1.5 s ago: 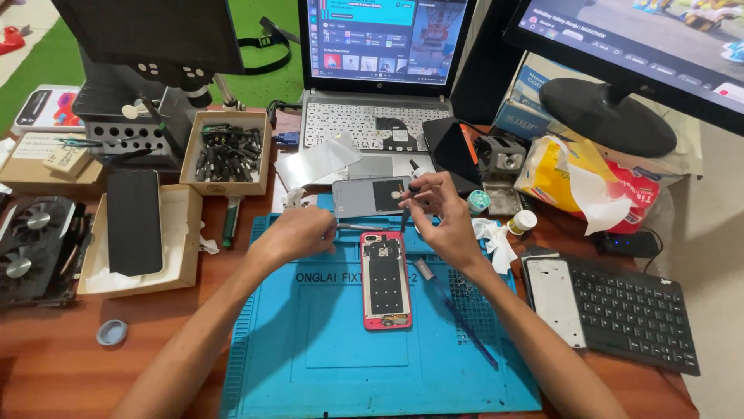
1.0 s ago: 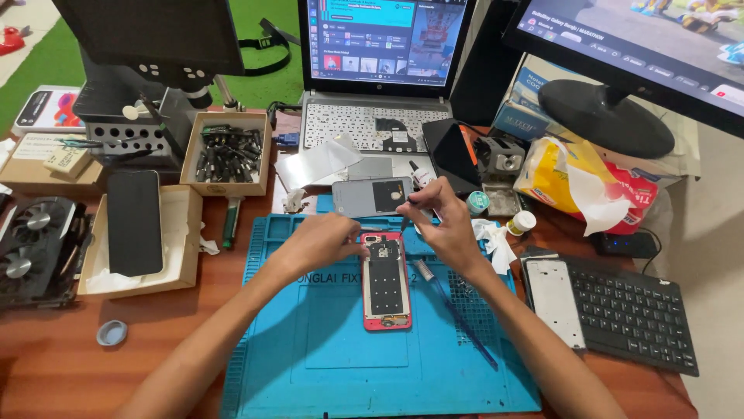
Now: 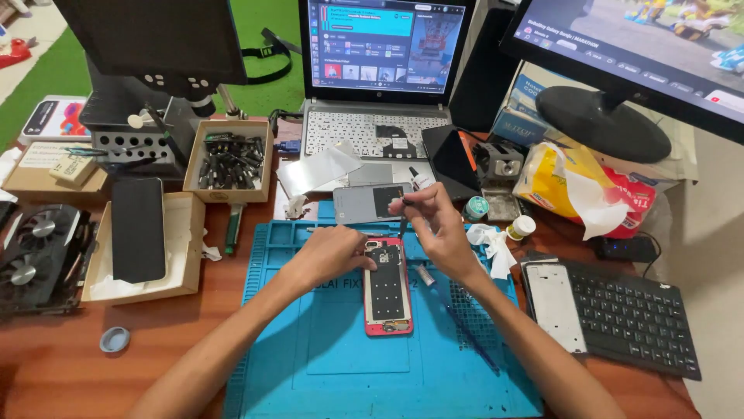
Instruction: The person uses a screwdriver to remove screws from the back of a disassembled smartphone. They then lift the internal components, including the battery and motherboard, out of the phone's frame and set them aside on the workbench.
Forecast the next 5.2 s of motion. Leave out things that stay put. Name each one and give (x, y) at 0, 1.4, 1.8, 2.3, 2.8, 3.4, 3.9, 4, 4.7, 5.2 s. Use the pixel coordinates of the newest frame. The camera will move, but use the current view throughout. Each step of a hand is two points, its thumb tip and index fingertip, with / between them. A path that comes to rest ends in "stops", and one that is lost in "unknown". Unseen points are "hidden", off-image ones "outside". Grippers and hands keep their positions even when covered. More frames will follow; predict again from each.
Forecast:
red smartphone with back removed: (386, 286) (387, 285) (385, 286) (385, 286) (385, 286) (386, 287) (387, 286) (387, 286) (384, 288) (376, 298)
precision screwdriver: (403, 221) (402, 219) (409, 224) (407, 228) (407, 229) (411, 228) (413, 225) (414, 226) (412, 213) (416, 208)
left hand: (372, 264)/(354, 258) (387, 251)/(384, 241) (350, 254)/(345, 252) (332, 253)/(317, 255) (345, 257)/(325, 253) (389, 273)/(387, 235) (386, 271)/(382, 236) (386, 271)/(382, 236) (383, 271)/(381, 229) (383, 271)/(359, 258)
right hand: (401, 214)/(405, 202) (413, 210)/(419, 194) (412, 214)/(417, 196) (409, 219)/(410, 202) (410, 222)/(410, 205) (411, 219)/(412, 201) (411, 219)/(410, 201) (411, 220)/(410, 200) (411, 219)/(402, 203) (412, 217)/(401, 199)

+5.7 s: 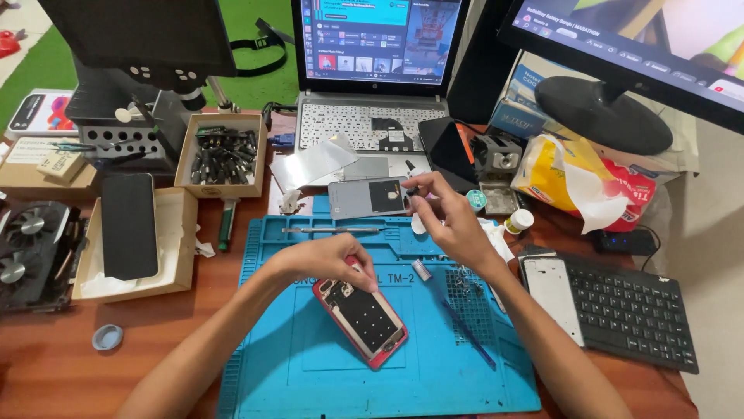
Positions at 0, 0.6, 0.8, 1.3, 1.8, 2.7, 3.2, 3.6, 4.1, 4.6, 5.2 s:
red smartphone with back removed: (360, 318) (377, 231) (381, 232) (385, 237) (386, 238) (388, 238) (388, 239) (387, 238) (387, 238) (381, 251) (384, 262)
precision screwdriver: (412, 200) (444, 189) (440, 198) (444, 196) (446, 195) (447, 195) (447, 194) (447, 193) (447, 193) (438, 198) (404, 206)
left hand: (378, 294)/(376, 289) (360, 242)/(366, 220) (367, 249)/(368, 222) (373, 255)/(378, 222) (364, 239)/(380, 214) (353, 234)/(381, 212) (357, 233)/(386, 208) (357, 232)/(386, 205) (356, 235)/(386, 205) (372, 245)/(378, 231) (377, 259)/(376, 248)
right hand: (417, 201)/(404, 181) (427, 190)/(424, 174) (415, 196)/(411, 184) (422, 199)/(410, 190) (417, 201)/(412, 190) (418, 201)/(413, 189) (418, 200)/(413, 189) (418, 200)/(413, 188) (418, 200)/(412, 189) (417, 200)/(413, 185) (401, 220)/(395, 184)

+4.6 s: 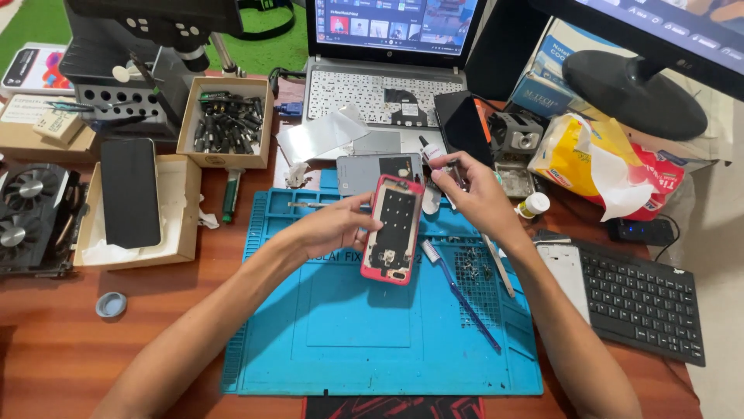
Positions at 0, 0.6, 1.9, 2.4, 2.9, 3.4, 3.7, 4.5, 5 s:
red smartphone with back removed: (393, 230) (395, 242) (388, 247) (393, 245) stops
precision screwdriver: (456, 177) (420, 184) (381, 222) (374, 235) (377, 227) (377, 227) (373, 228) (374, 226) (387, 213)
left hand: (384, 223)/(391, 209) (387, 238)/(385, 227) (371, 240)/(374, 221) (373, 235)/(373, 220) (362, 236)/(358, 239) (360, 251)/(362, 248) (360, 252)/(362, 248) (360, 253)/(368, 240) (366, 250)/(377, 234)
right hand: (433, 179)/(429, 161) (416, 199)/(412, 160) (380, 237)/(381, 224) (369, 257)/(372, 224) (375, 241)/(376, 229) (376, 244)/(379, 234) (376, 242)/(376, 229) (371, 243)/(370, 224) (390, 225)/(392, 206)

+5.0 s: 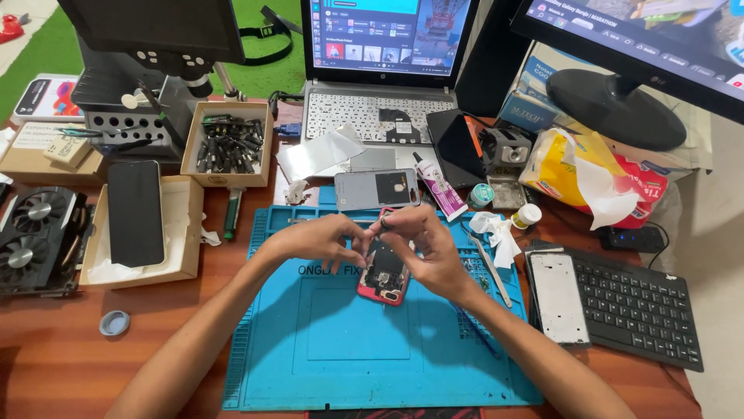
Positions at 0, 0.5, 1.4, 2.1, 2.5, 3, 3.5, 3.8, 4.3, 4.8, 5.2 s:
red smartphone with back removed: (388, 257) (387, 256) (388, 257) (388, 261) (389, 263) (388, 263) (386, 260) (381, 270) (367, 235) (349, 211) (355, 212)
precision screwdriver: (380, 227) (402, 208) (438, 210) (440, 209) (441, 211) (439, 209) (432, 201) (425, 233) (425, 243) hidden hidden
left hand: (362, 264)/(373, 248) (343, 239)/(343, 237) (376, 255)/(363, 250) (380, 264)/(396, 236) (385, 241)/(394, 240) (382, 240)/(389, 242) (386, 242)/(396, 233) (384, 242)/(394, 239) (367, 191)/(398, 212) (347, 188)/(363, 191) (369, 192)/(353, 176)
right hand: (384, 238)/(385, 220) (401, 218)/(411, 198) (428, 219)/(421, 214) (417, 224)/(414, 221) (415, 226)/(411, 222) (422, 220)/(415, 224) (418, 201)/(410, 193) (410, 224)/(403, 196) (408, 229)/(405, 210) (381, 240)/(369, 216) (372, 250)/(359, 223)

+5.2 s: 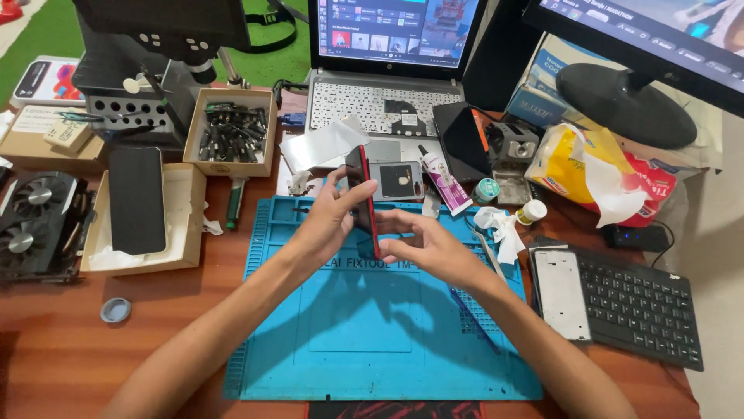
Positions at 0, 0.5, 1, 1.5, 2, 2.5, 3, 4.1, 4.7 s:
red smartphone with back removed: (364, 204) (360, 211) (356, 213) (357, 214) (361, 213) (374, 228) (375, 229) (369, 224) (364, 230)
left hand: (376, 184)/(359, 167) (385, 194)/(350, 166) (391, 199)/(344, 165) (395, 201)/(342, 165) (397, 203)/(347, 167) (392, 204)/(367, 177) (404, 217)/(374, 178) (395, 257)/(396, 195) (386, 262)/(394, 206)
right hand: (377, 243)/(365, 215) (380, 248)/(366, 220) (374, 251)/(360, 222) (372, 251)/(359, 225) (388, 252)/(375, 238) (396, 229)/(395, 179) (404, 212)/(398, 182) (411, 221)/(395, 181) (407, 218)/(397, 204)

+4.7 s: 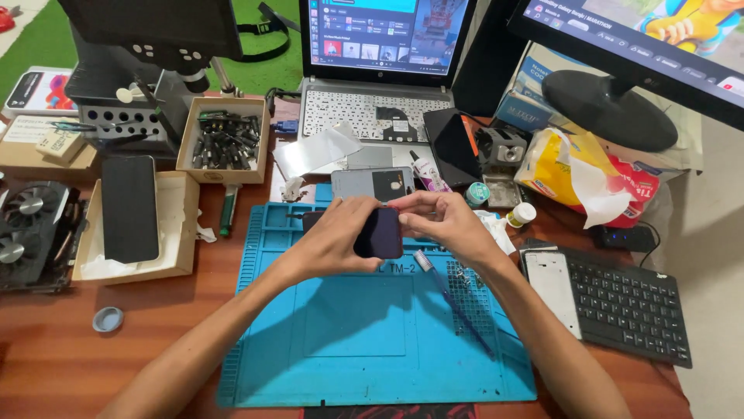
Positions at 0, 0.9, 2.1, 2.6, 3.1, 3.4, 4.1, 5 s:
red smartphone with back removed: (356, 234) (352, 241) (360, 238) (342, 246) (354, 248) (357, 239) (352, 190) (362, 206)
left hand: (378, 265)/(385, 210) (371, 273)/(380, 220) (376, 275)/(391, 219) (324, 198)/(405, 226) (361, 228)/(399, 223) (378, 268)/(396, 183) (374, 200)/(319, 146) (371, 205)/(337, 156)
right hand: (398, 221)/(388, 207) (395, 227)/(386, 218) (403, 211)/(394, 223) (419, 192)/(401, 205) (415, 196)/(400, 214) (393, 220)/(383, 213) (379, 243)/(371, 218) (384, 241)/(376, 230)

